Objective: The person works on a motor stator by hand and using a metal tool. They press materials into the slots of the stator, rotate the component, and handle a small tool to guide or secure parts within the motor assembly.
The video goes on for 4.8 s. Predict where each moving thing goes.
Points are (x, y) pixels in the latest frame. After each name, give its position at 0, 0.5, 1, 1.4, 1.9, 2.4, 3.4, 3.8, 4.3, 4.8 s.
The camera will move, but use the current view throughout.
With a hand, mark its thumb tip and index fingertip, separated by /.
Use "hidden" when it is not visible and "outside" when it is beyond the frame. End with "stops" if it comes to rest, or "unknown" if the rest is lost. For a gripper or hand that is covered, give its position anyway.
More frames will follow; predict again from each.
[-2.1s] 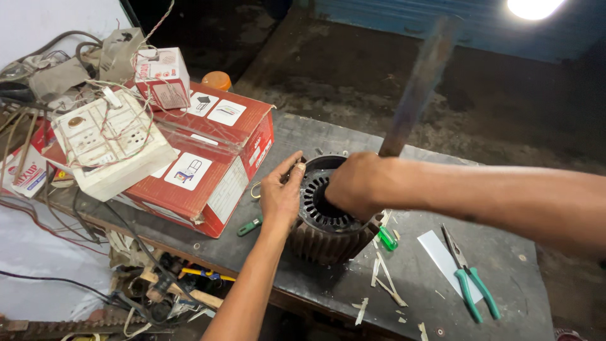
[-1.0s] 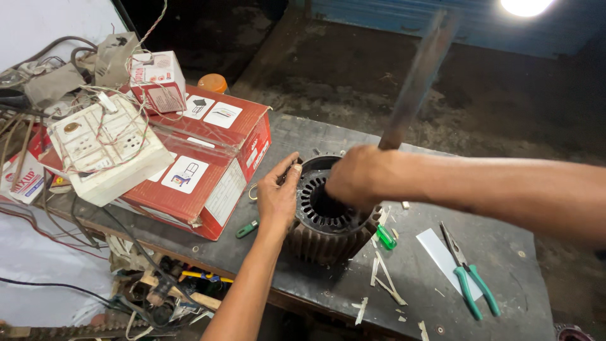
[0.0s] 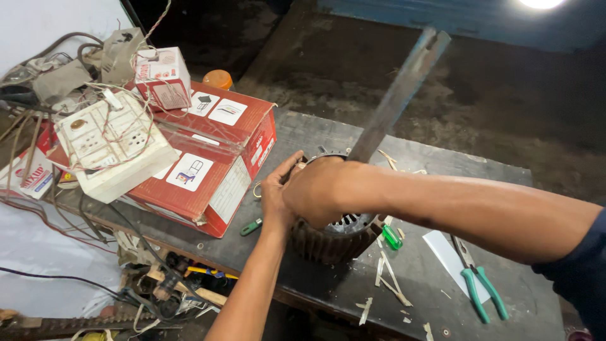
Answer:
long metal hacksaw blades: (375, 131) (462, 135) (443, 149) (445, 165) (444, 161) (443, 171) (445, 226) (439, 227) (444, 225) (457, 236)
right hand: (323, 215)/(318, 207) (385, 209)/(375, 208) (388, 217)/(355, 222) (388, 218)/(347, 216) (390, 217)/(352, 219) (384, 224)/(341, 223) (346, 234)/(326, 214) (344, 228)/(321, 208) (341, 226)/(325, 211) (352, 241)/(325, 215)

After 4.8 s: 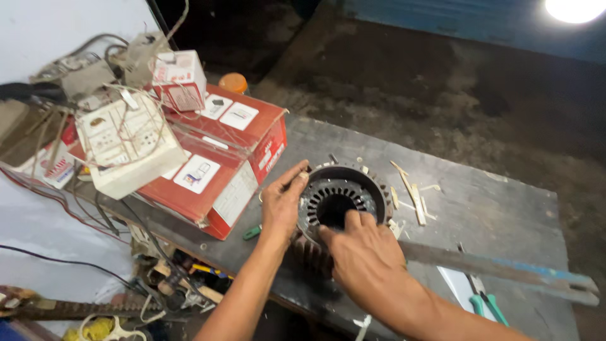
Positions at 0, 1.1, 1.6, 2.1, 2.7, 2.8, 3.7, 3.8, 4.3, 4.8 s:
long metal hacksaw blades: (454, 261) (420, 235) (416, 238) (418, 234) (426, 246) (427, 243) (429, 241) (431, 239) (429, 241) (423, 234)
right hand: (344, 257)/(320, 227) (333, 218)/(314, 195) (335, 214)/(318, 191) (338, 209)/(325, 186) (345, 228)/(320, 194) (346, 226)/(322, 197) (340, 224)/(319, 194) (341, 221)/(323, 195) (338, 224)/(317, 192) (341, 214)/(322, 188)

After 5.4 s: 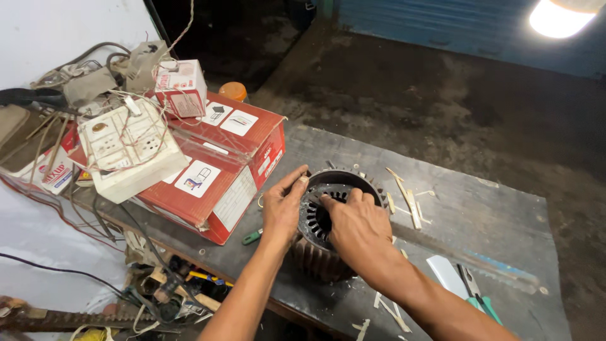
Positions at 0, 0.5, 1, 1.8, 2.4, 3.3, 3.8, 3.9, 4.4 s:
long metal hacksaw blades: (423, 242) (416, 232) (430, 246) (428, 239) (445, 214) (440, 213) (439, 219) (428, 221) hidden
right hand: (341, 222)/(324, 195) (338, 214)/(322, 188) (343, 224)/(324, 193) (346, 217)/(329, 191) (352, 198)/(340, 185) (349, 243)/(321, 232) (345, 245)/(318, 228) (345, 242)/(315, 219) (356, 218)/(332, 204)

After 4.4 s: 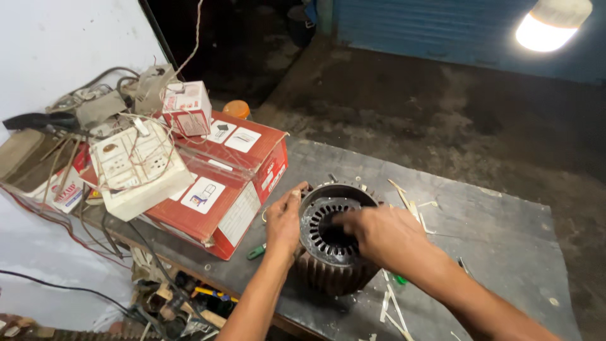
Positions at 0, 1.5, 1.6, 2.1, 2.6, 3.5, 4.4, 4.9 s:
long metal hacksaw blades: hidden (416, 246) (412, 248) (427, 229) (414, 224) (417, 182) (329, 162) (369, 141)
right hand: (355, 231)/(332, 218) (333, 208)/(328, 199) (321, 229)/(322, 222) (339, 202)/(341, 200) (325, 201)/(324, 193) (358, 189)/(362, 188) (302, 204)/(305, 201) (329, 184)/(332, 182)

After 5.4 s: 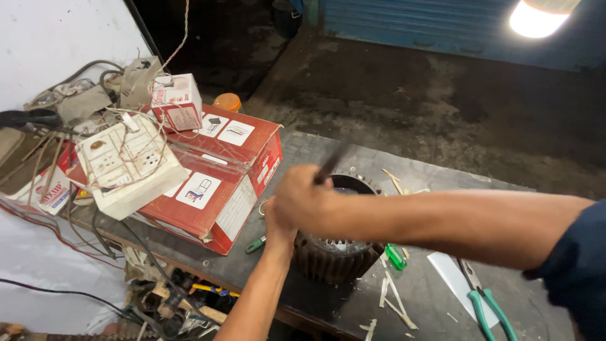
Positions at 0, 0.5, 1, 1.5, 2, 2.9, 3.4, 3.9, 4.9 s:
finned metal motor stator: (338, 228) (339, 229) (342, 225) (340, 217) (345, 202) (357, 214) (334, 233) (319, 242) (295, 259)
long metal hacksaw blades: (324, 174) (453, 159) (404, 210) (390, 204) (385, 186) (395, 175) (333, 174) (370, 185) (369, 249)
left hand: (294, 187)/(304, 184) (296, 184)/(304, 176) (310, 218)/(296, 187) (298, 202)/(294, 180) (302, 163)/(295, 152) (331, 234)/(302, 208) (336, 237)/(321, 214) (312, 235)/(285, 217) (260, 260)/(245, 260)
right hand: (300, 208)/(305, 206) (368, 198)/(350, 192) (386, 176)/(373, 171) (378, 161)/(363, 166) (372, 128)/(367, 139) (368, 146)/(360, 157) (310, 159)/(309, 159) (360, 174)/(366, 190) (309, 216)/(313, 221)

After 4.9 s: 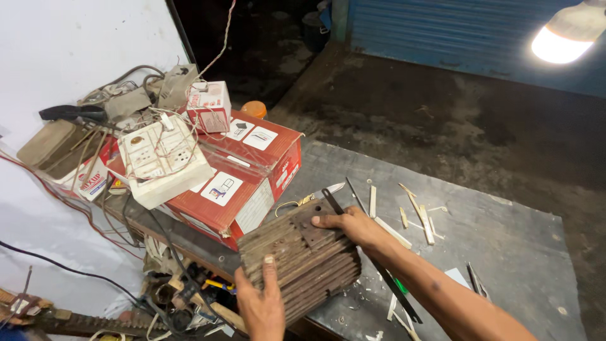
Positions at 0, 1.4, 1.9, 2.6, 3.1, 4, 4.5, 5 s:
finned metal motor stator: (301, 260) (336, 242) (350, 248) (351, 241) (350, 240) stops
long metal hacksaw blades: (372, 257) (366, 244) (374, 259) (379, 186) (442, 174) (451, 156) (389, 134) (395, 145)
left hand: (268, 259)/(254, 259) (280, 257)/(286, 221) (303, 224)/(299, 204) (313, 218)/(315, 193) (328, 211)/(322, 185) (307, 200)/(302, 176) (300, 207)/(306, 193) (298, 206)/(306, 194)
right hand: (317, 221)/(321, 226) (315, 284)/(330, 270) (367, 276)/(368, 244) (365, 197)/(368, 193) (380, 205)/(375, 181) (380, 178)/(368, 171) (340, 195)/(339, 183) (345, 191)/(342, 184)

